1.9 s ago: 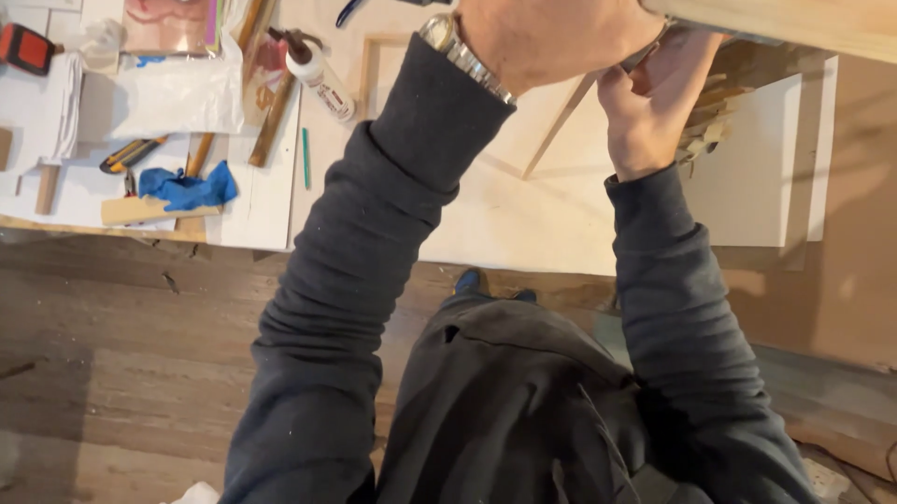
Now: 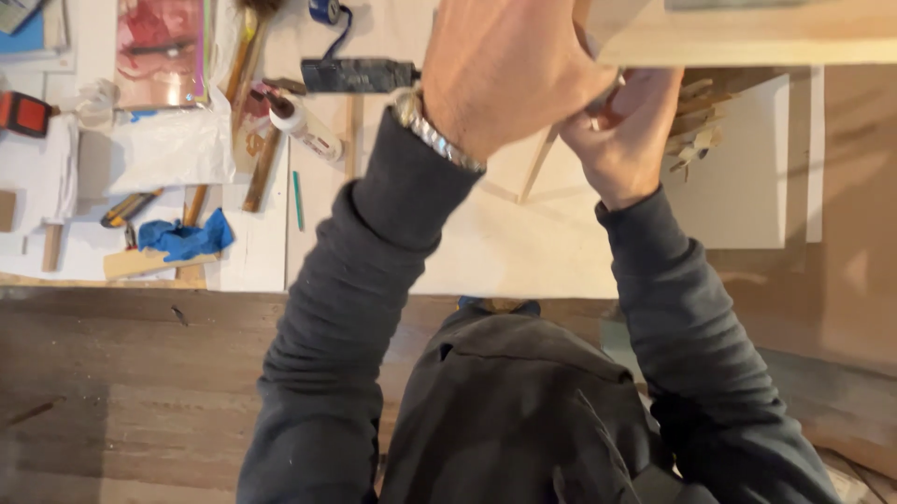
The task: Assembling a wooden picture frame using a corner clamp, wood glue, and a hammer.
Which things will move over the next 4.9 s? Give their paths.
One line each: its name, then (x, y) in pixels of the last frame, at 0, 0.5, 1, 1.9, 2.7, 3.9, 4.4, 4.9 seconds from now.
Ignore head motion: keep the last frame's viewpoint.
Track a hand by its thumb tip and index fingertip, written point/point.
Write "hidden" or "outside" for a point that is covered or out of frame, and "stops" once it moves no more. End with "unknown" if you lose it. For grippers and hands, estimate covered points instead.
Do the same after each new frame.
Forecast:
gray metal corner clamp: (605, 95) (600, 79) (727, 40) (730, 97) (654, 122) (670, 121) (660, 118) (690, 125)
thick mitered pine board: (743, 39) (719, 39) (833, 64) (779, 112) (696, 133) (751, 140) (734, 137) (732, 160)
thin wooden frame strip: hidden hidden hidden outside (382, 51) (403, 57) (408, 53) (527, 111)

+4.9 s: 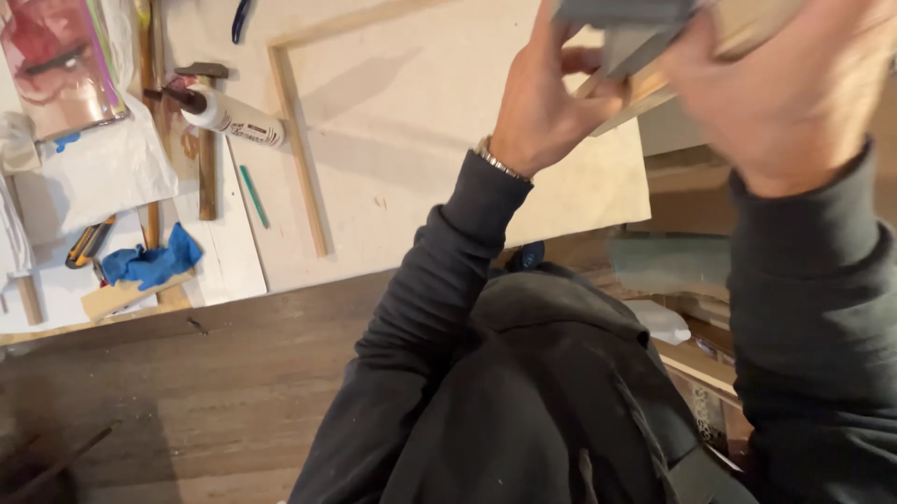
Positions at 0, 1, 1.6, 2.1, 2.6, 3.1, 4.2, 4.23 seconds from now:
gray metal corner clamp: (628, 31) (609, 148) (599, 156) (591, 167) (595, 164) stops
thick mitered pine board: (687, 63) (580, 190) (585, 186) (581, 190) (581, 193) (590, 181) (581, 186) (582, 186)
thin wooden frame strip: (428, 74) (605, 82) (614, 119) stops
thin wooden frame strip: hidden (422, 222) hidden hidden hidden (441, 213) hidden hidden
left hand: (623, 84)/outside (565, 180)/(577, 157) (557, 179)/(544, 177) (559, 179)/(547, 187) (555, 184)/(542, 191) (560, 174)/(545, 186) stops

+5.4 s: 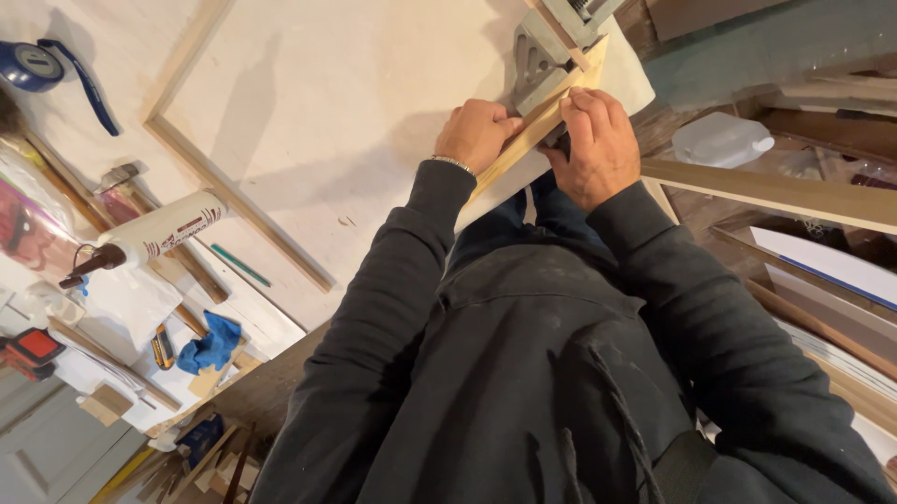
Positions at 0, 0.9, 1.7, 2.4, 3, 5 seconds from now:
gray metal corner clamp: (549, 67) (554, 74) (561, 66) (569, 47) (572, 23) hidden
thick mitered pine board: (537, 126) (539, 120) (548, 114) (522, 104) stops
thin wooden frame strip: hidden hidden hidden (500, 132) (453, 159) (436, 148)
left hand: (520, 120)/(506, 136) (518, 121)/(509, 131) (521, 116)/(507, 130) (463, 164)/(462, 168) (389, 217)/(390, 217) (224, 298)/(223, 299)
right hand: (548, 150)/(564, 98) (593, 198)/(624, 189) (594, 192)/(611, 203) (596, 182)/(624, 205) (599, 170)/(624, 189) unknown

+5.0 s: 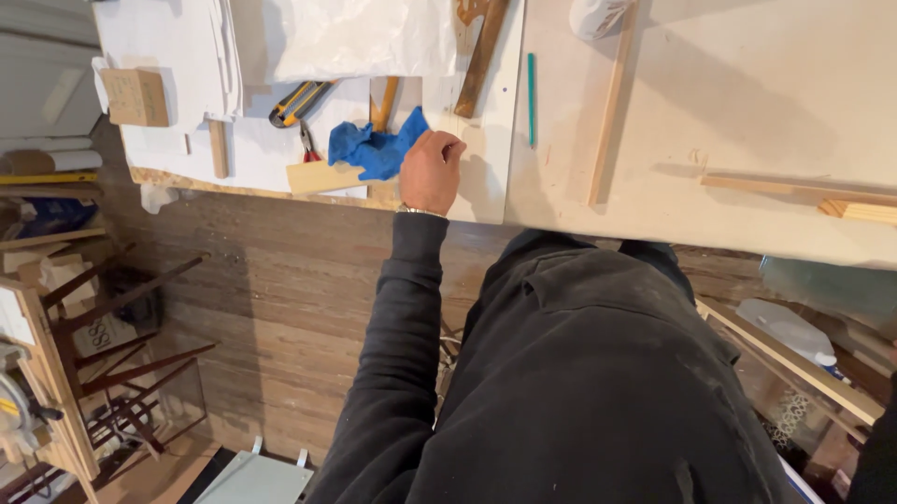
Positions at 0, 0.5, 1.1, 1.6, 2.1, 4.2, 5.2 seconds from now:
wooden-handled hammer: (481, 59) (481, 59) (481, 59) (481, 59) (481, 59) (747, 141) (677, 127)
white plastic bag: (357, 36) (357, 36) (357, 36) (357, 36) (283, 28) (377, 0) (409, 77)
left hand: (456, 146)/(452, 146) (450, 147)/(444, 137) (602, 171)/(570, 145) (440, 91)/(432, 53) outside outside (372, 111)/(374, 88)

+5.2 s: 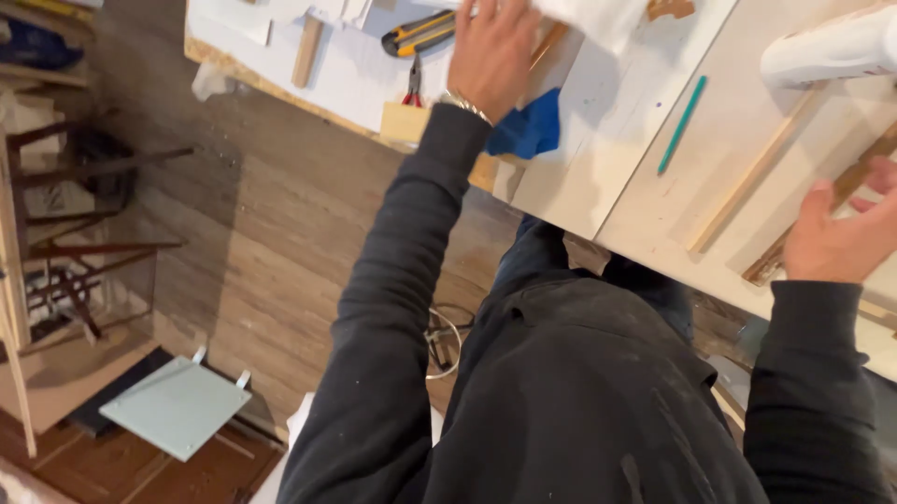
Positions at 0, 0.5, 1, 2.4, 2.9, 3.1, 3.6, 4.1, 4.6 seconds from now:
wooden-handled hammer: (834, 196) (864, 193) (864, 193) (864, 193) (864, 193) (864, 193) (864, 193) (829, 193) (878, 262)
blue cloth: (526, 129) (526, 129) (480, 64) (490, 57) (488, 42) stops
white plastic bag: (589, 20) outside outside stops
small metal V-nail: hidden hidden hidden hidden hidden hidden (705, 222) (641, 195) (592, 173)
left hand: (518, 40)/(535, 14) outside (443, 62)/(450, 41) (509, 99)/(495, 80) (516, 129)/(506, 111) (522, 136)/(504, 112) (703, 223)/(724, 206) (568, 171)/(559, 170) (562, 196)/(567, 186)
right hand: (824, 207)/(863, 181) (700, 224)/(706, 216) (635, 236)/(639, 228) (599, 192)/(609, 193) (755, 231)/(779, 236) (757, 231)/(770, 225) (704, 230)/(761, 216) (816, 194)/(872, 186) (871, 238)/(892, 225)

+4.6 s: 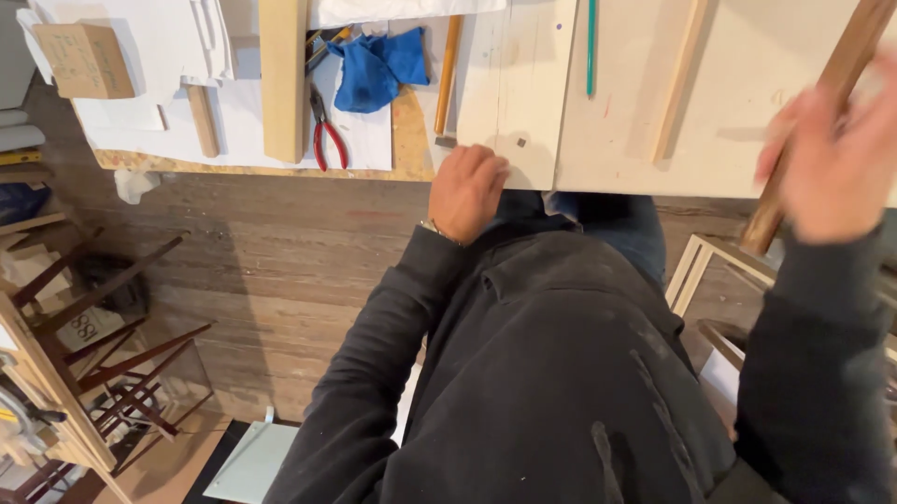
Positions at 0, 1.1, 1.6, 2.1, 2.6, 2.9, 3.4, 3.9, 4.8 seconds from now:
wooden-handled hammer: (827, 112) (586, 210) (556, 200) (544, 181) (632, 226) (630, 213) (651, 152) (766, 103) outside
small metal V-nail: (521, 141) (514, 127) (525, 128) hidden hidden hidden hidden (620, 143) (796, 162)
left hand: (504, 174)/(503, 163) (516, 136)/(510, 119) (492, 180)/(505, 155) (489, 181)/(496, 151) (526, 141)/(531, 116) (514, 135)/(521, 123) (501, 139)/(496, 133) (603, 134)/(617, 145) (769, 146)/(765, 163)
right hand: (810, 91)/(826, 70) (582, 248)/(590, 233) (562, 239)/(575, 194) (552, 226)/(560, 186) (618, 262)/(649, 232) (613, 252)/(631, 227) (625, 203)/(629, 190) (640, 183)/(681, 167) (840, 154)/(890, 135)

